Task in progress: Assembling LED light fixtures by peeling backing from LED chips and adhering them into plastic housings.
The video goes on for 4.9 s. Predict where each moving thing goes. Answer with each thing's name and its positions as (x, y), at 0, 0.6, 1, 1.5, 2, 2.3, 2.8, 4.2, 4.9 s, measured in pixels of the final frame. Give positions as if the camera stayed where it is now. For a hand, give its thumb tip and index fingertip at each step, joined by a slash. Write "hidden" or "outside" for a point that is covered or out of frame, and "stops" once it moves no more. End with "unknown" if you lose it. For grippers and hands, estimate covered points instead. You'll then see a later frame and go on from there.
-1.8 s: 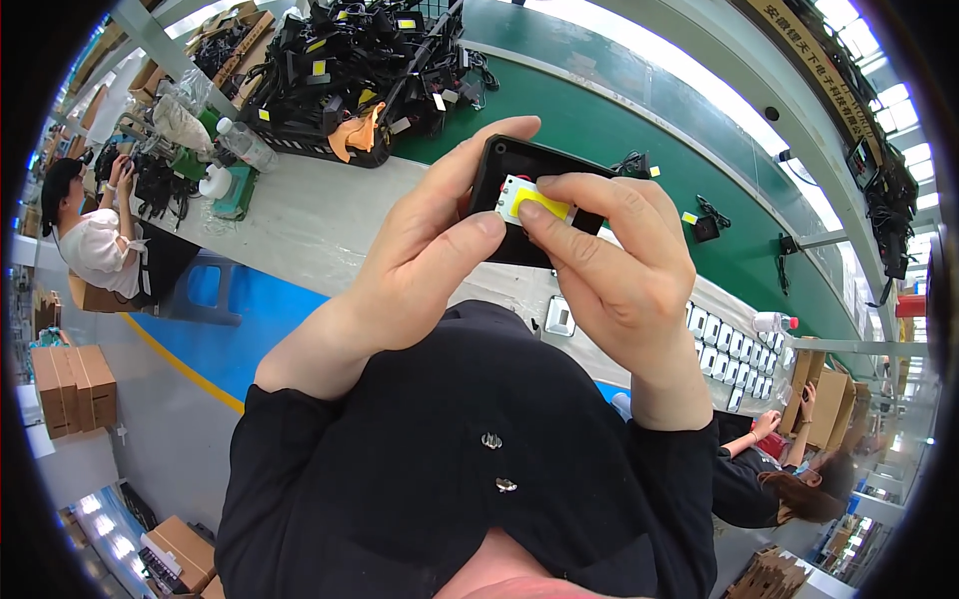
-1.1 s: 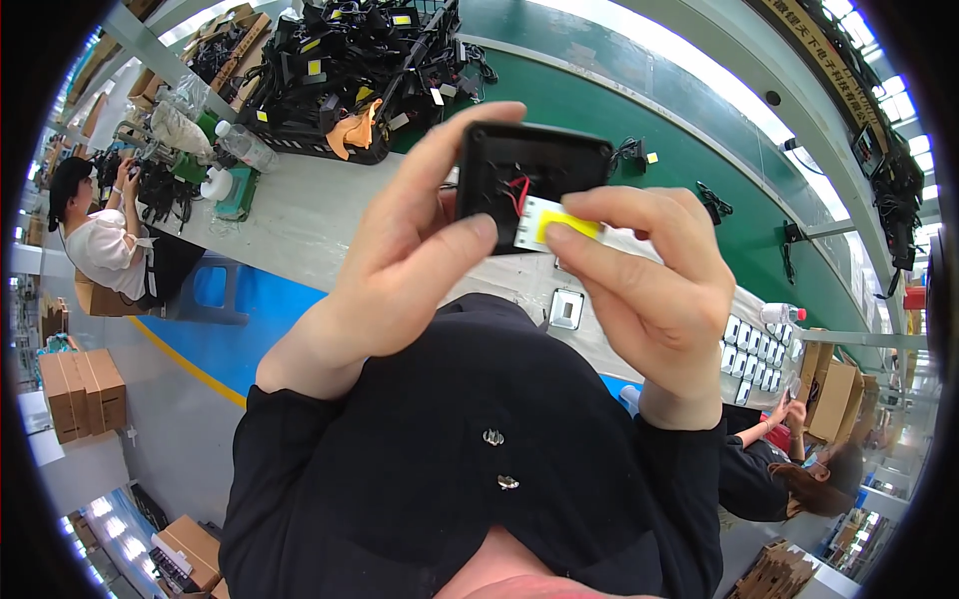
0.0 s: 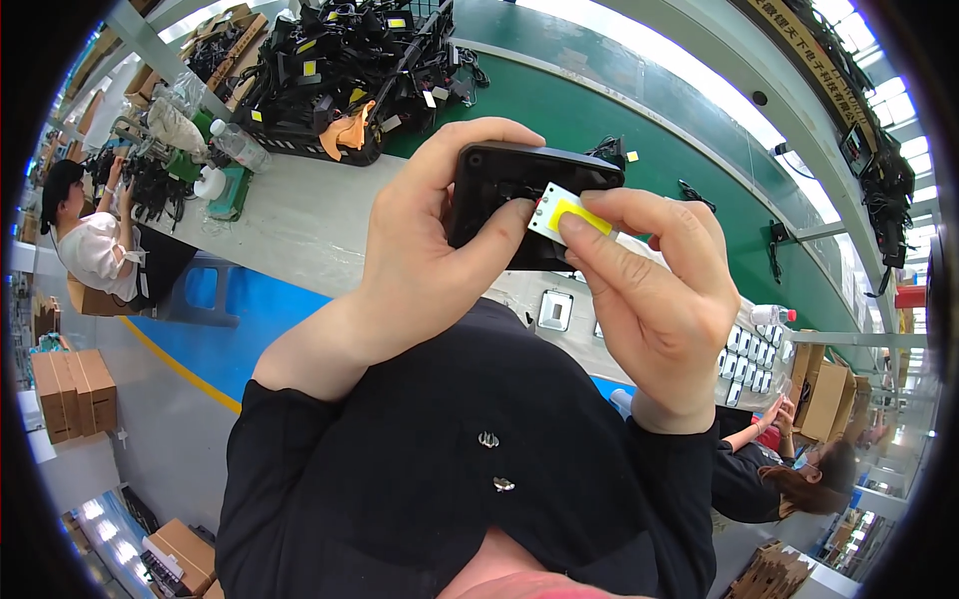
black LED fixture with wired chip: (535, 207) (549, 219) (552, 228) (531, 227) (539, 219) (534, 210) (528, 244) (510, 205) (466, 132)
left hand: (519, 207)/(527, 137) (502, 273)/(544, 151) (517, 282)/(544, 159) (509, 242)/(530, 148) (511, 232)/(533, 147) (502, 214)/(515, 115) (480, 246)/(515, 150) (493, 210)/(500, 158) (453, 126)/(455, 82)
right hand: (593, 263)/(576, 223) (571, 274)/(552, 235) (576, 281)/(558, 235) (580, 274)/(536, 233) (545, 208)/(542, 197) (544, 198)/(575, 133) (543, 274)/(528, 243) (517, 204)/(523, 187) (478, 143)/(473, 130)

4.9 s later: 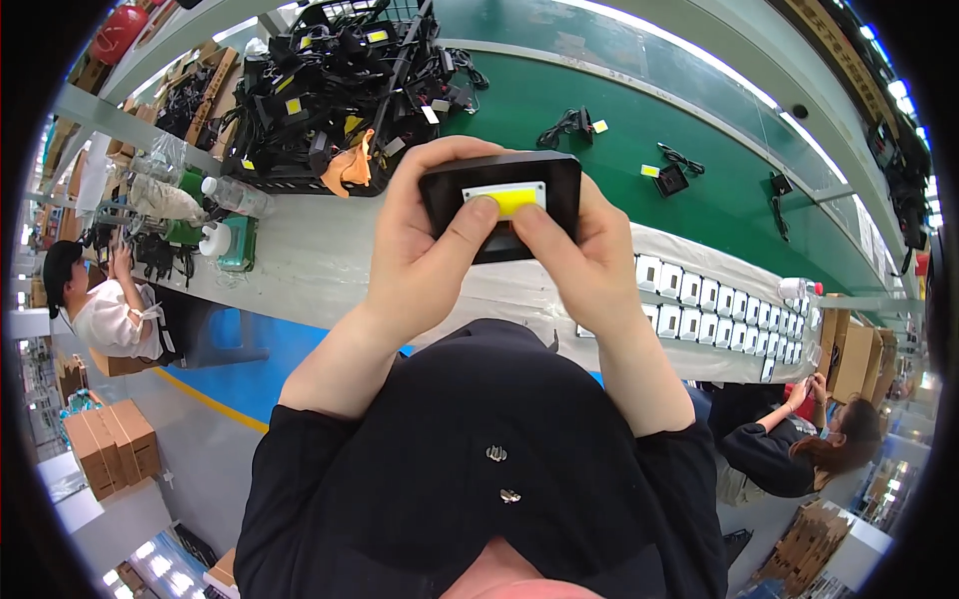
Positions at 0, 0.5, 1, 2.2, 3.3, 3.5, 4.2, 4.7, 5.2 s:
black LED fixture with wired chip: (502, 205) (441, 159) hidden hidden hidden hidden hidden hidden hidden
black LED fixture with wired chip: hidden hidden hidden (508, 141) (553, 213) (554, 204) (563, 221) (560, 237) (567, 244)
left hand: (487, 203)/(480, 145) (426, 177)/(426, 92) (303, 25)/(299, 16) (489, 128)/(504, 102) (555, 203)/(554, 148) (554, 200)/(551, 146) (535, 269)/(550, 154) (546, 286)/(553, 174) (548, 276)/(558, 162)
right hand: (516, 215)/(507, 196) (489, 167)/(461, 131) (494, 148)/(506, 127) (542, 205)/(582, 142) (607, 299)/(619, 274) (611, 280)/(618, 256) (573, 248)/(583, 234) (573, 264)/(567, 246) (565, 278)/(563, 254)

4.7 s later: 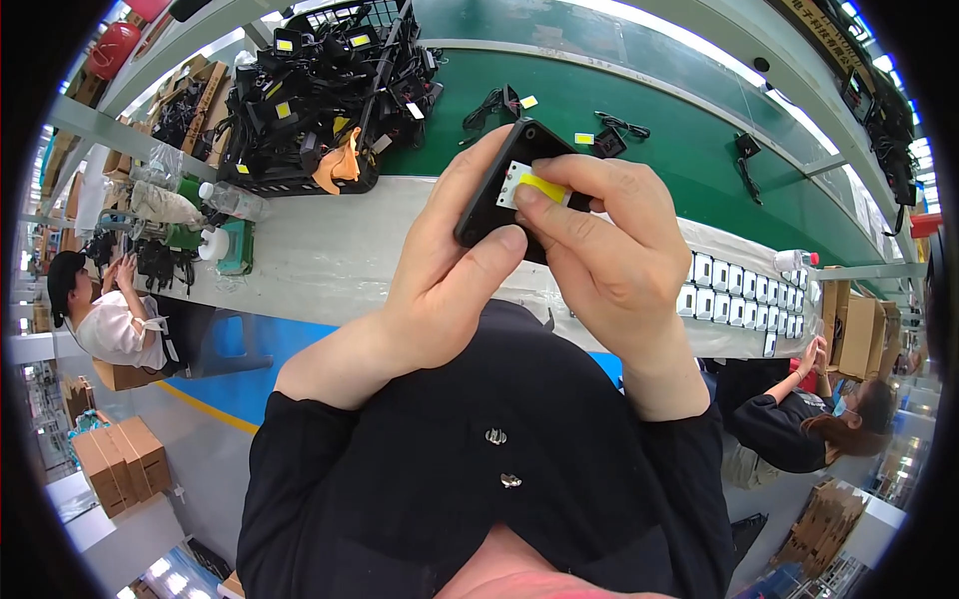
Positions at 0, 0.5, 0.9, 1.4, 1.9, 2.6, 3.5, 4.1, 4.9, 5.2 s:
black LED fixture with wired chip: (523, 189) (528, 193) (534, 196) (522, 220) (340, 65) hidden hidden hidden hidden hidden
black LED fixture with wired chip: (506, 103) (506, 103) (506, 103) (506, 103) (506, 103) (496, 107) (477, 183) (472, 185) (457, 166) (463, 188)
left hand: (512, 233)/(512, 133) (511, 220)/(513, 119) (508, 194)/(513, 137) (487, 245)/(478, 195) (329, 70)/(328, 64) (243, 56)/(236, 45) (434, 123)/(478, 116) (417, 161)/(458, 130) (420, 165)/(416, 117) (394, 237)/(422, 131)
right hand: (541, 217)/(527, 194) (534, 232)/(525, 201) (595, 280)/(592, 222) (524, 220)/(513, 187) (470, 184)/(470, 150) (484, 115)/(495, 113) (531, 161)/(514, 142) (554, 183)/(508, 154) (469, 203)/(444, 179) (448, 212)/(411, 195)

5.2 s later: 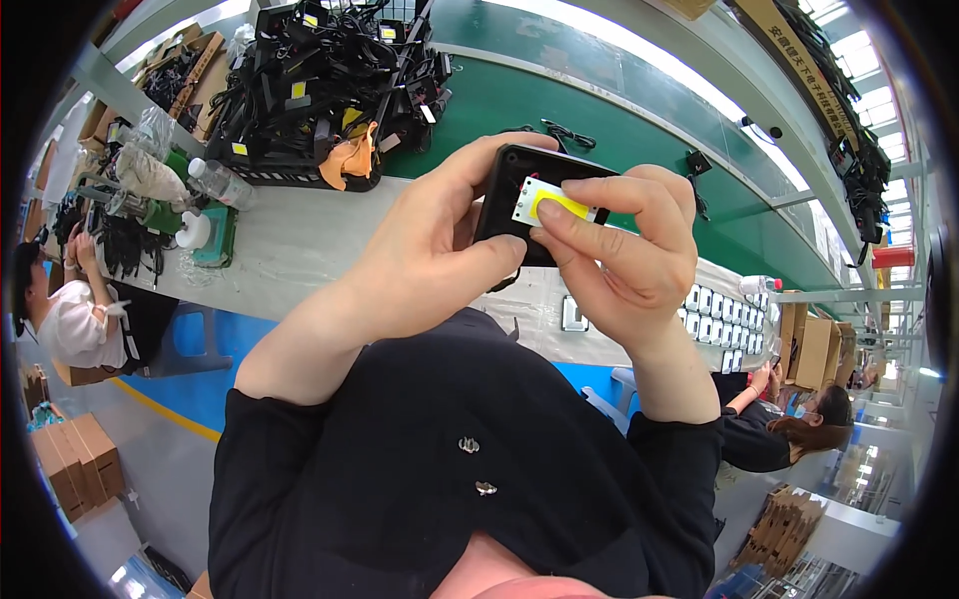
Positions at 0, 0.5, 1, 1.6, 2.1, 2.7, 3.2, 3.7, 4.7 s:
black LED fixture with wired chip: (542, 207) (560, 222) (549, 214) (494, 173) hidden hidden hidden hidden hidden
black LED fixture with wired chip: (570, 147) (570, 147) (570, 147) (570, 147) (526, 150) (481, 114) (522, 177) (548, 192) (549, 231)
left hand: (517, 248)/(548, 150) (544, 275)/(554, 156) (511, 219)/(535, 144) (476, 170)/(495, 140) outside (416, 78)/(425, 67) (506, 130)/(525, 122) (544, 207)/(556, 134) (537, 292)/(554, 165)
right hand: (553, 230)/(548, 211) (563, 247)/(552, 223) (605, 257)/(574, 204) (499, 182)/(497, 173) (526, 160)/(544, 147) (502, 117)/(493, 118) (580, 157)/(553, 129) (602, 237)/(604, 208) (568, 274)/(551, 236)

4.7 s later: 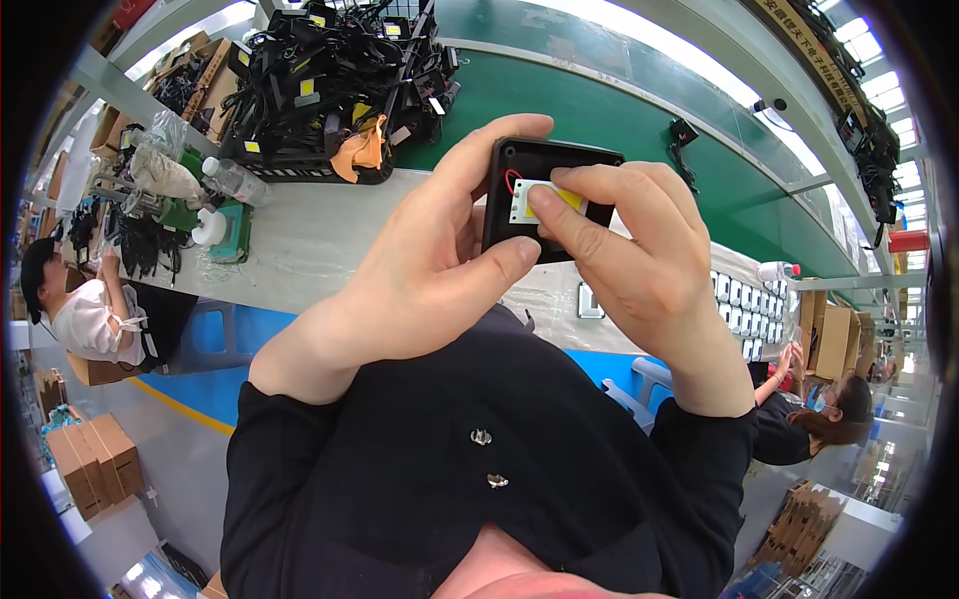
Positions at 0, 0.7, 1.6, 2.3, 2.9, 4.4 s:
black LED fixture with wired chip: (550, 201) (527, 186) (330, 26) hidden hidden hidden
black LED fixture with wired chip: hidden hidden hidden (430, 92) (457, 118) (516, 239)
left hand: (534, 254)/(546, 130) (500, 198)/(516, 111) (328, 29)/(322, 8) (303, 75)/(305, 56) (434, 102)/(464, 108) (478, 132)/(550, 200)
right hand: (569, 240)/(546, 197) (609, 206)/(585, 141) (517, 167)/(514, 152) (423, 110)/(442, 75) (458, 153)/(458, 80) (548, 264)/(517, 237)

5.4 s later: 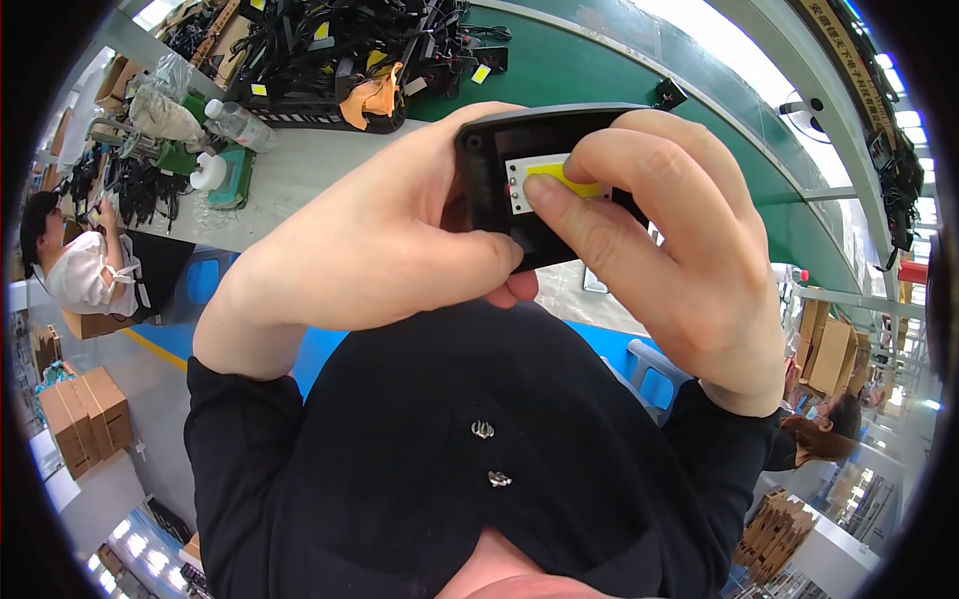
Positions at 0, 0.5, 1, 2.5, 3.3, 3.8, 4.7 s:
black LED fixture with wired chip: (551, 183) (535, 155) (531, 133) hidden hidden hidden hidden
black LED fixture with wired chip: (491, 58) (491, 58) (491, 58) (513, 62) (562, 135) (546, 145) (491, 81)
left hand: (510, 263)/(559, 152) (525, 174)/(529, 118) (515, 128)/(522, 99) (409, 60)/(421, 47) (556, 131)/(549, 109) (513, 120)/(535, 98) (490, 79)/(508, 15)
right hand: (589, 236)/(556, 188) (618, 182)/(635, 101) (544, 123)/(548, 120) (518, 73)/(515, 76) (591, 202)/(583, 147) (647, 194)/(652, 175) (578, 151)/(589, 117)

